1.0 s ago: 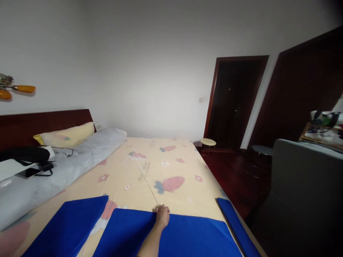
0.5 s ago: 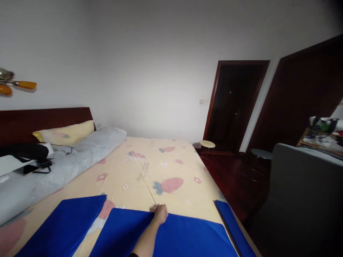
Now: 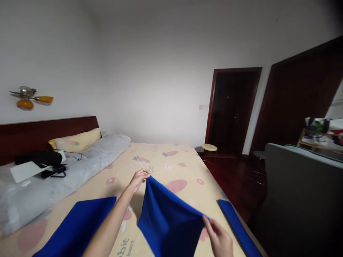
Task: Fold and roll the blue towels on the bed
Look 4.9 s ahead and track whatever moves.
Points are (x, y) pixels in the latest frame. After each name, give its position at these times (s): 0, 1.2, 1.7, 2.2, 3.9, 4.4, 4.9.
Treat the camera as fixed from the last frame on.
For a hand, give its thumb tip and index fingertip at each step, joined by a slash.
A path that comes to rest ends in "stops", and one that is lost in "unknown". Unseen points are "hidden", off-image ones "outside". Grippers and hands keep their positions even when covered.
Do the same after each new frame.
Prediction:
blue towel: (170, 223) (167, 206) (168, 210) (167, 210) (168, 252) stops
left hand: (150, 174)/(150, 173) (137, 178)/(136, 175) (135, 181)/(133, 184) (141, 177)/(138, 180) unknown
right hand: (204, 220)/(204, 227) (201, 179)/(199, 177) (201, 180)/(201, 184) (196, 174)/(197, 180) unknown

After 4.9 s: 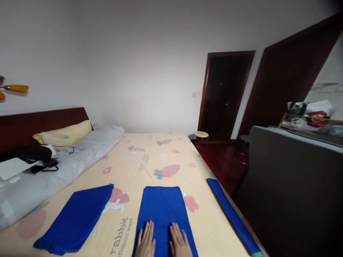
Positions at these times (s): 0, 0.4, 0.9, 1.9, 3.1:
blue towel: (163, 223) (163, 220) (164, 219) (163, 208) (164, 198)
left hand: (152, 240)/(154, 224) (149, 232)/(149, 218) (160, 238)/(161, 224) (157, 218)/(162, 206) (153, 196)/(150, 187)
right hand: (169, 241)/(169, 226) (176, 232)/(178, 218) (165, 239)/(163, 224) (165, 222)/(163, 210) (175, 195)/(178, 188)

